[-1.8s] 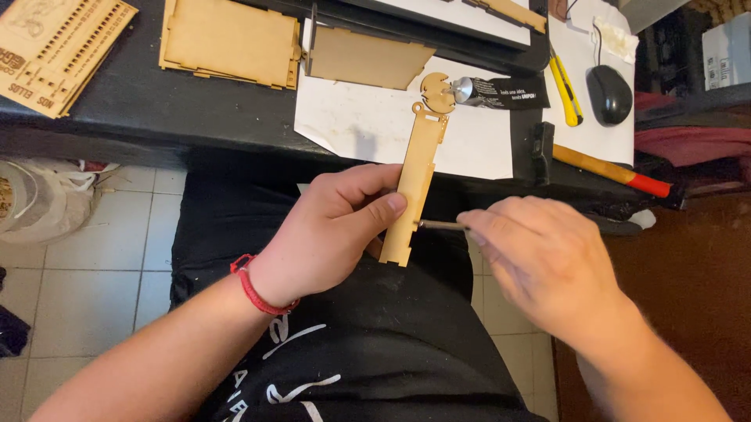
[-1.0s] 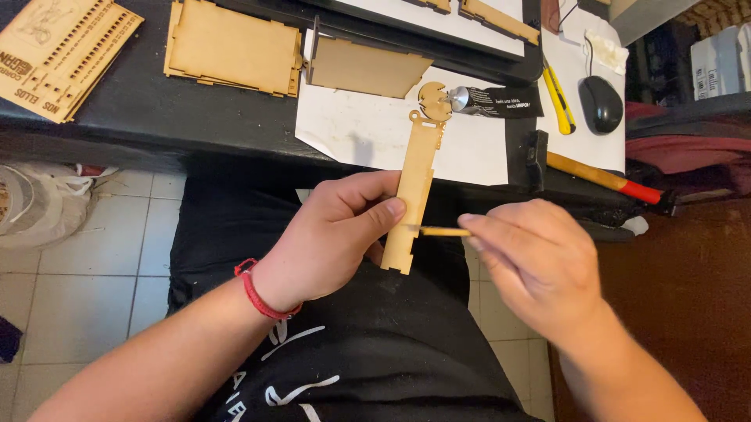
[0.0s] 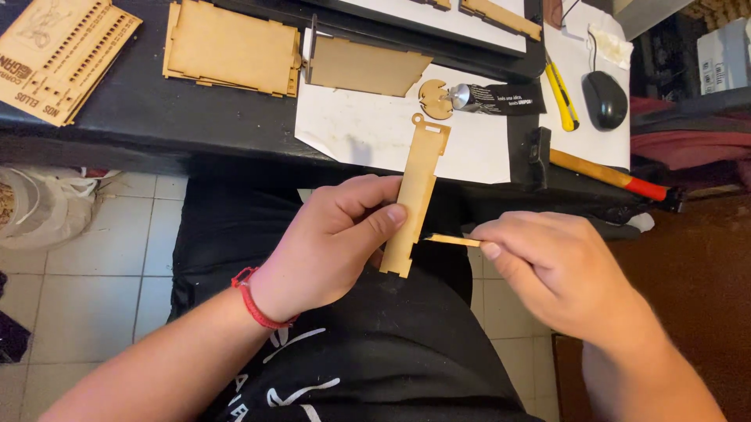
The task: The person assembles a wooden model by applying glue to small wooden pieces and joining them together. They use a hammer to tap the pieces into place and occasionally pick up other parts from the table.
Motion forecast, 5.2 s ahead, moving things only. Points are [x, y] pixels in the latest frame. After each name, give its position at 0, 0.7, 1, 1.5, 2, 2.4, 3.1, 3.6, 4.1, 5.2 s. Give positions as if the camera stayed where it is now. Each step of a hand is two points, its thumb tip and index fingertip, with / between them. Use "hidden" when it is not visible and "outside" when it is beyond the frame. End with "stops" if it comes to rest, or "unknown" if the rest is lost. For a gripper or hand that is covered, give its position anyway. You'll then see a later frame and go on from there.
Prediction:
narrow notched wooden strip with ring: [414, 198] [418, 202] [420, 207] [421, 210] [416, 224] [424, 236] [420, 243] [369, 186] [368, 191] [372, 193]
thin wooden glue applicator stick: [467, 241] [461, 226] [478, 194] [472, 197] [470, 202] [468, 204] [476, 204] [467, 146] [463, 126] [505, 83]
left hand: [404, 210]/[428, 204] [408, 214]/[430, 197] [411, 218]/[435, 200] [410, 220]/[437, 202] [408, 228]/[426, 230] [417, 239]/[436, 242] [412, 242]/[429, 249] [366, 190]/[381, 188] [363, 194]/[378, 192] [369, 199]/[384, 189]
right hand: [488, 246]/[478, 243] [483, 227]/[469, 214] [496, 200]/[492, 185] [497, 196]/[489, 187] [492, 203]/[485, 195] [487, 212]/[474, 200] [490, 207]/[481, 194] [474, 157]/[467, 145] [470, 139]/[464, 127] [518, 114]/[514, 89]

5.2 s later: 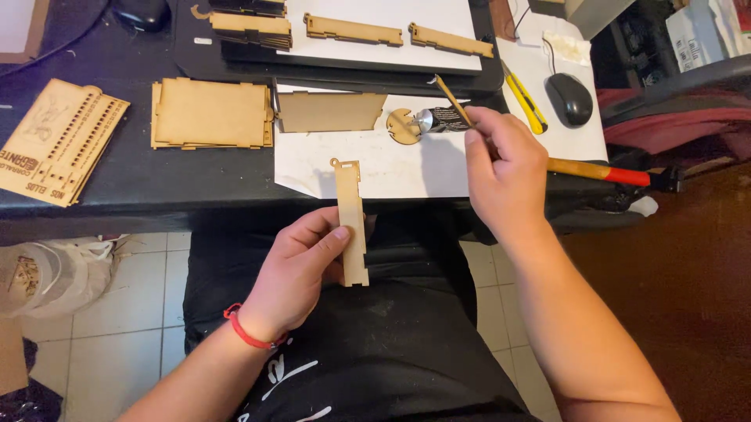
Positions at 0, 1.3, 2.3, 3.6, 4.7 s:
narrow notched wooden strip with ring: [351, 224] [357, 184] [361, 183] [378, 195] [403, 216]
thin wooden glue applicator stick: [456, 105] [411, 251] [421, 244] [424, 243] [440, 259]
left hand: [348, 230]/[363, 218] [354, 200]/[365, 189] [356, 198]/[370, 188] [371, 205]/[388, 188] [389, 224]/[419, 219]
right hand: [475, 131]/[465, 110] [439, 249]/[423, 248] [455, 245]/[432, 237] [451, 239]/[437, 234] [454, 259]/[446, 250]

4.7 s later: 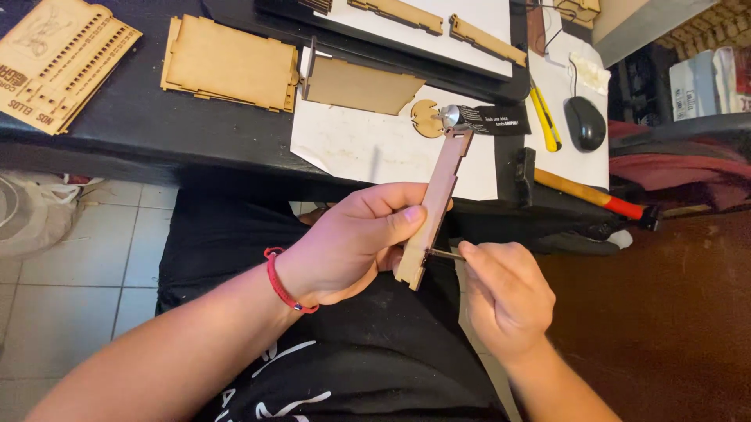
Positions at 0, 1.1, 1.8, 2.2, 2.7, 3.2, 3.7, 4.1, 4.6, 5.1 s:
narrow notched wooden strip with ring: [434, 207] [443, 237] [446, 245] [442, 246] [378, 190] [345, 161] [349, 154] [362, 142] [385, 156] [391, 149]
thin wooden glue applicator stick: [458, 257] [521, 234] [509, 216] [511, 220] [461, 146] [438, 134] [442, 137] [452, 141] stops
left hand: [422, 212]/[447, 213] [432, 245]/[456, 242] [437, 251]/[459, 249] [436, 250]/[453, 245] [375, 207]/[382, 192] [343, 182]/[339, 168] [351, 175]/[342, 168] [371, 154]/[355, 162] [389, 167]/[377, 174] [395, 166]/[380, 169]
right hand: [470, 259]/[467, 249] [546, 242]/[538, 226] [537, 220]/[535, 213] [544, 226]/[541, 225] [478, 161]/[467, 145] [460, 152]/[447, 136] [456, 160]/[448, 151] [427, 209]/[434, 213] [443, 194]/[448, 199] [439, 180]/[451, 186]

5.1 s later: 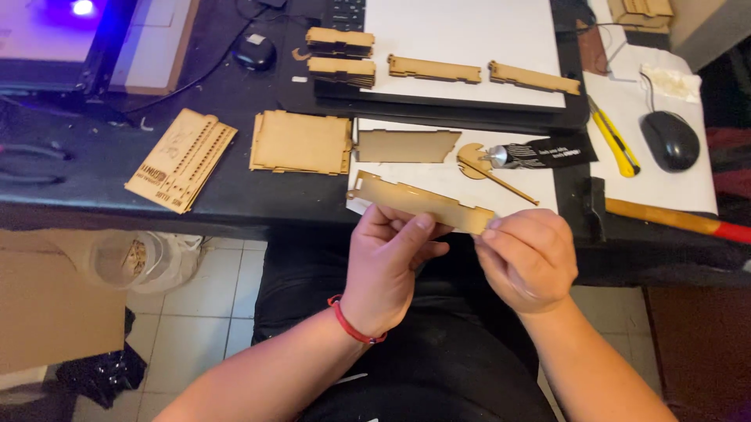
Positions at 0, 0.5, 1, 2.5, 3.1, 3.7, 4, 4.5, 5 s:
narrow notched wooden strip with ring: [422, 204] [445, 195] [493, 182] [421, 103] [409, 119] [425, 138] [413, 123] [406, 121] [404, 118]
left hand: [428, 219]/[415, 222] [408, 215]/[404, 203] [374, 196]/[390, 192] [356, 81]/[358, 75] [353, 97]/[360, 97] [352, 96]/[364, 88] [376, 120]/[385, 109] [379, 116]/[379, 117] [379, 114]/[381, 115]
right hand: [472, 229]/[483, 235] [501, 209]/[513, 217] [599, 205]/[616, 204] [491, 100]/[491, 91] [476, 115]/[474, 105] [479, 122]/[480, 114] [479, 122]/[480, 113] [467, 118]/[468, 115] [463, 112]/[456, 114]

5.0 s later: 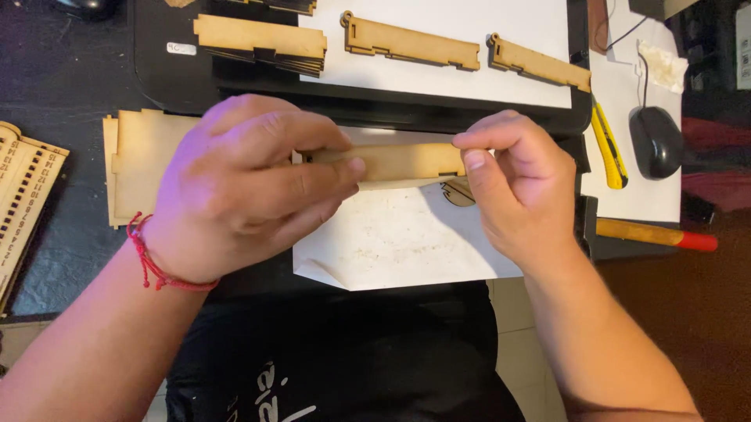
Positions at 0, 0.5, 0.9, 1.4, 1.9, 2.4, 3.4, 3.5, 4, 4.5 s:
narrow notched wooden strip with ring: [387, 162] [393, 160] [407, 161] [408, 161] [406, 161] [405, 163] [361, 164] [349, 163] [346, 163] [359, 166]
left hand: [353, 171]/[356, 174] [376, 179]/[376, 163] [390, 165]/[407, 176] [393, 174]/[406, 178] [398, 169]/[404, 184] [402, 170]/[400, 184] [331, 193]/[318, 183] [332, 192]/[315, 188] [324, 184]/[307, 197] [337, 190]/[327, 186]
right hand: [472, 147]/[460, 145] [472, 143]/[463, 141] [472, 147]/[461, 146] [447, 184]/[467, 148] [434, 188]/[441, 140] [432, 186]/[441, 155] [374, 210]/[390, 143] [360, 191]/[365, 161] [359, 173]/[371, 184] [361, 177]/[374, 195]

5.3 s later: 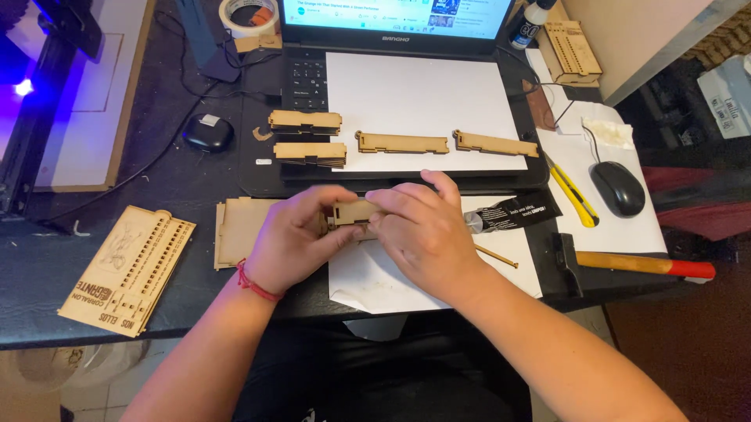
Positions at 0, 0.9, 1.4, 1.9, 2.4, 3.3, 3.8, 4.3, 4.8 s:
narrow notched wooden strip with ring: [366, 212] [386, 212] [383, 213] [382, 213] [384, 211] [386, 209] [389, 212] [396, 206] [405, 205]
hammer with red-tipped wooden handle: [622, 264] [623, 252] [646, 279] [593, 263] [564, 246] [505, 224] [424, 218] [409, 218] [404, 218]
left hand: [361, 231]/[356, 197] [358, 238]/[347, 207] [358, 239]/[348, 210] [359, 240]/[358, 198] [358, 233]/[363, 217] [360, 233]/[359, 181] [368, 236]/[334, 237] [368, 236]/[325, 238] [368, 237]/[325, 238]
right hand: [369, 220]/[377, 229] [664, 292]/[630, 240] [669, 296]/[659, 277] [576, 298]/[588, 272] [544, 282]/[559, 260] [511, 267]/[517, 239] [461, 259]/[438, 228] [438, 263]/[410, 204] [443, 265]/[412, 208]

